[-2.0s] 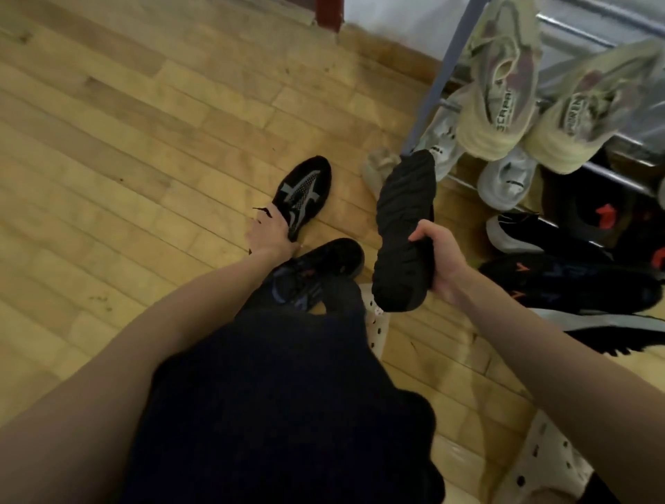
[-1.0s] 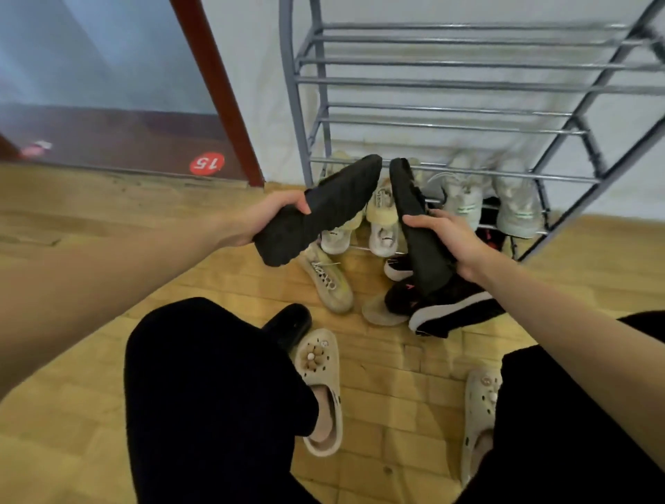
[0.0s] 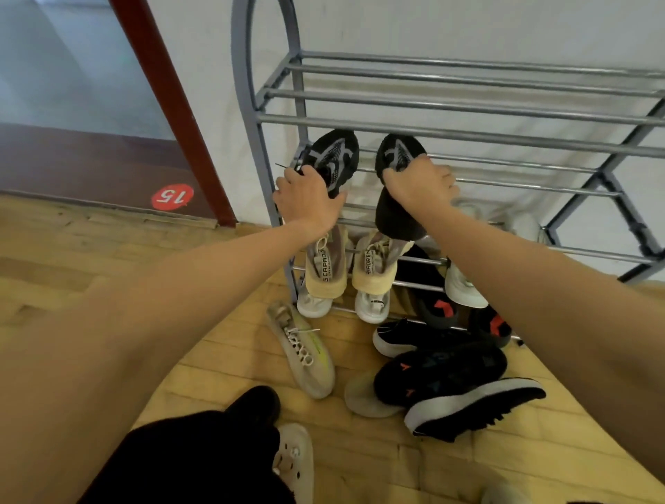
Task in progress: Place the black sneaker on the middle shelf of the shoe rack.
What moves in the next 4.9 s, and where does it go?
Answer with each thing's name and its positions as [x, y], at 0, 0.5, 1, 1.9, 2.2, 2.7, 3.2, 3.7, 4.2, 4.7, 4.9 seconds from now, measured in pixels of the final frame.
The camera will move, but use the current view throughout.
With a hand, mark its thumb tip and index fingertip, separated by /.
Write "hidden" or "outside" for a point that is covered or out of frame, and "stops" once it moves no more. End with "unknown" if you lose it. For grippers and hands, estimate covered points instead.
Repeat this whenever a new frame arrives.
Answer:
black sneaker with gray pattern: [325, 171] [323, 179] [318, 210] stops
black sneaker with gray pattern: [400, 185] [402, 183] [408, 205] stops
black sneaker with orange marks: [253, 407] [253, 407] [253, 407] [269, 411] [337, 396] [394, 394] [356, 387] [356, 382] [356, 392] [378, 376] [450, 356]
black sneaker with orange marks: [439, 372] [439, 372] [439, 372] [439, 372] [439, 372] [439, 372] [439, 372] [442, 374] [450, 390] [548, 389] [642, 369]
black sneaker with white sole: [474, 408] [474, 408] [474, 408] [474, 408] [474, 408] [474, 408] [486, 406] [485, 459] stops
left hand: [343, 189]/[307, 178] [329, 223]/[313, 188] [270, 388]/[256, 361] [290, 443]/[299, 388] [352, 428]/[378, 384] [418, 389]/[393, 396] [368, 398]/[357, 391] [367, 393]/[353, 379] [370, 406]/[354, 385] [393, 395]/[382, 391] [464, 363]/[453, 371]
right hand: [393, 169]/[423, 168] [387, 240]/[420, 202] [351, 394]/[354, 354] [339, 412]/[343, 389] [389, 390]/[380, 410] [446, 418]/[433, 441] [440, 407]/[431, 399] [466, 378]/[455, 346] [476, 403]/[481, 373] [599, 400]/[583, 411] outside

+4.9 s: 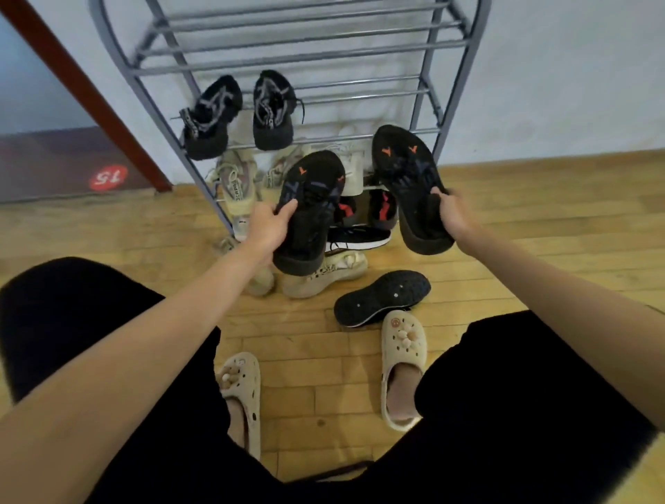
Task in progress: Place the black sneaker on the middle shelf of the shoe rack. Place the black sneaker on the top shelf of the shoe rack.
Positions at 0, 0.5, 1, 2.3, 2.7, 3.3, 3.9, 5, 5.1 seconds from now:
black sneaker with orange marks: [309, 213] [340, 128] [350, 92] [337, 108] stops
black sneaker with orange marks: [412, 189] [411, 141] [402, 99] stops
black sneaker with white sole: [381, 298] [381, 298] [381, 298] [381, 295] [388, 297] [382, 282] [385, 297] [386, 263] [385, 253]
black sneaker with white sole: [356, 238] [356, 238] [356, 238] [356, 238] [356, 238] [356, 238] [348, 244] [290, 247] [280, 236]
left hand: [292, 199]/[297, 211] [318, 126]/[317, 135] [330, 95]/[334, 101] [343, 312]/[333, 291] [362, 325]/[349, 293] [354, 290]/[350, 279] [313, 258]/[320, 240] [284, 246]/[296, 249] [275, 242]/[284, 239]
right hand: [435, 187]/[425, 195] [433, 136]/[425, 152] [415, 89]/[409, 102] [388, 304]/[393, 287] [388, 304]/[394, 297] [374, 283]/[386, 282] [377, 291]/[389, 287] [390, 246]/[380, 245] [377, 242]/[370, 249]

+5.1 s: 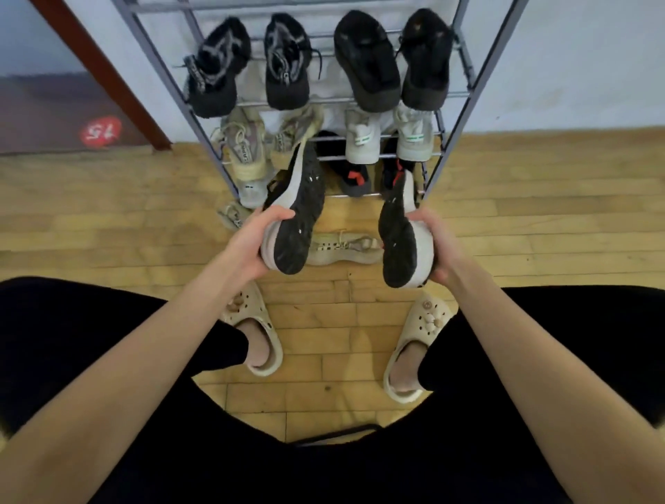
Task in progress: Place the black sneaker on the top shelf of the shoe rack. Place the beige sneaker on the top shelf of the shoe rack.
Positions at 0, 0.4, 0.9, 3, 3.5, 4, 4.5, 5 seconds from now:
black sneaker with white sole: [405, 229] [377, 116] outside hidden hidden hidden hidden hidden
black sneaker with white sole: [293, 206] [221, 94] outside hidden hidden hidden hidden hidden
beige knit sneaker: [235, 216] [235, 216] [235, 216] hidden [249, 235] [298, 261] [296, 255] [303, 203]
beige knit sneaker: [341, 248] [341, 248] [341, 248] hidden [339, 257] [371, 253] [363, 261] [404, 218]
left hand: [294, 214]/[302, 211] [232, 110]/[227, 85] outside unknown
right hand: [402, 218]/[392, 224] [358, 139]/[378, 101] outside unknown

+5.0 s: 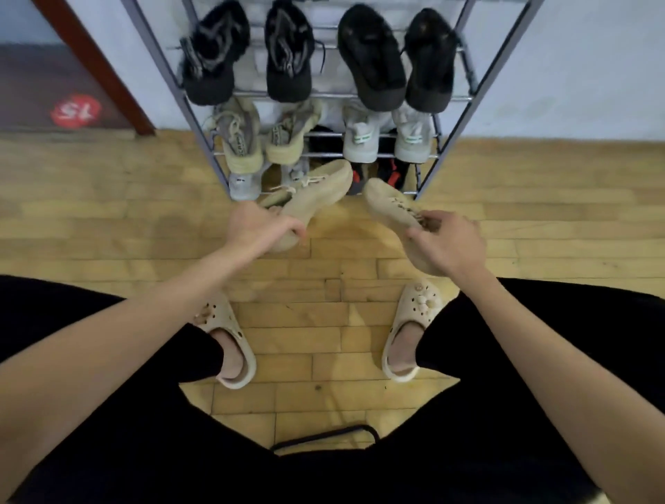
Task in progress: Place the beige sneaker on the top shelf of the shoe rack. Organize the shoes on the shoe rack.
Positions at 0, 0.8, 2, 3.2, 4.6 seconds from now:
beige knit sneaker: [304, 201] outside outside outside outside
beige knit sneaker: [405, 220] outside outside outside outside
left hand: [308, 225]/[282, 227] outside [429, 2]/outside outside outside
right hand: [406, 227]/[416, 214] outside outside [373, 7]/outside outside

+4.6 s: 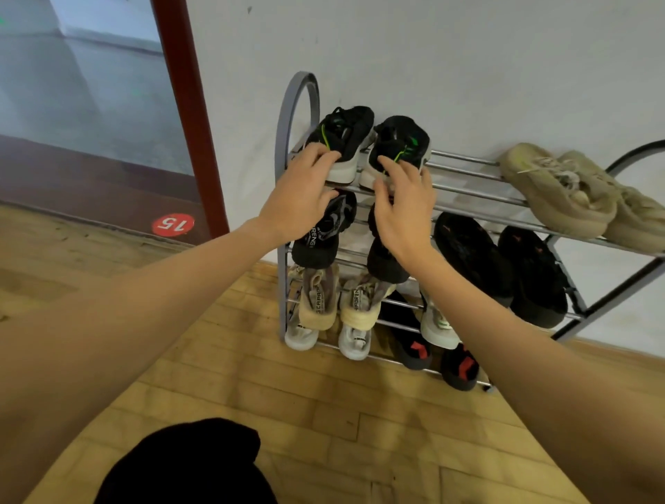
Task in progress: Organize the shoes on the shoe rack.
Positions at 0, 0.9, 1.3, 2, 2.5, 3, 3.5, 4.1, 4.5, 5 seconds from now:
black sneaker with gray pattern: [383, 258] [389, 237] [370, 230] [383, 225] [370, 239] stops
black sneaker with orange marks: [474, 258] [474, 258] [474, 258] [468, 254] [474, 257] [491, 263] [497, 263] [499, 275] stops
black sneaker with orange marks: [533, 275] [533, 275] [533, 275] [533, 275] [533, 271] [541, 271] [548, 272] [551, 288] stops
white sneaker with green stripes: [439, 324] [439, 324] [439, 324] [439, 324] [439, 324] [439, 324] [439, 324] [446, 314] [443, 312] [464, 318]
left hand: [334, 190]/[336, 152] [318, 262]/[321, 224] [319, 261]/[321, 235] [379, 256]/[387, 232] [507, 308]/[502, 263] [502, 303]/[496, 295] [497, 299]/[496, 278] [463, 344]/[435, 306] [460, 345]/[444, 319] [485, 350]/[468, 333]
right hand: [381, 180]/[381, 158] [368, 280]/[397, 237] [342, 265]/[362, 244] [466, 293]/[472, 269] [540, 315]/[540, 285] [561, 316]/[559, 298] [555, 330]/[558, 304] [490, 356]/[533, 344] [485, 344]/[530, 338] [489, 347]/[534, 340]

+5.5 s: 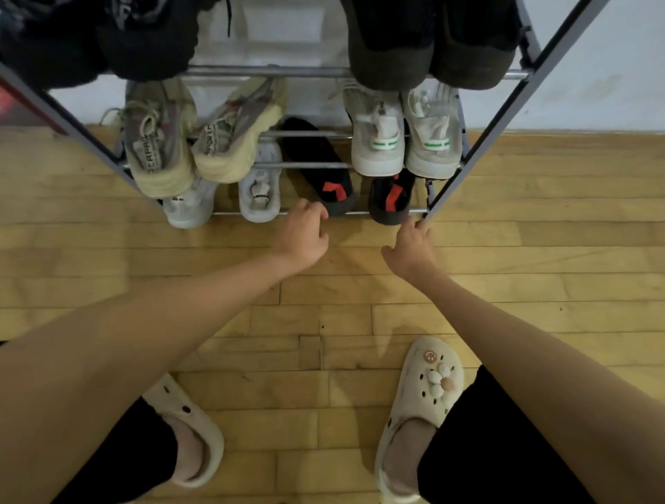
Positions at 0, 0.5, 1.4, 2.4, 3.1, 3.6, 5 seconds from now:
black sneaker with red heel tab: [319, 166] [308, 160] [325, 229] [276, 239] [324, 203] [358, 191] [343, 174]
black sneaker with red heel tab: [392, 195] [385, 196] [393, 232] [329, 227] [397, 199] [403, 194] [383, 192]
left hand: [321, 230]/[324, 213] [345, 213]/[328, 187] [324, 287]/[325, 271] [273, 260]/[275, 261] [315, 237]/[317, 228] [349, 203]/[348, 198] [196, 213]/[170, 209]
right hand: [389, 249]/[403, 227] [374, 227]/[396, 186] [375, 288]/[399, 268] [304, 290]/[352, 239] [379, 220]/[421, 182] [386, 215]/[414, 184] [237, 218]/[275, 196]

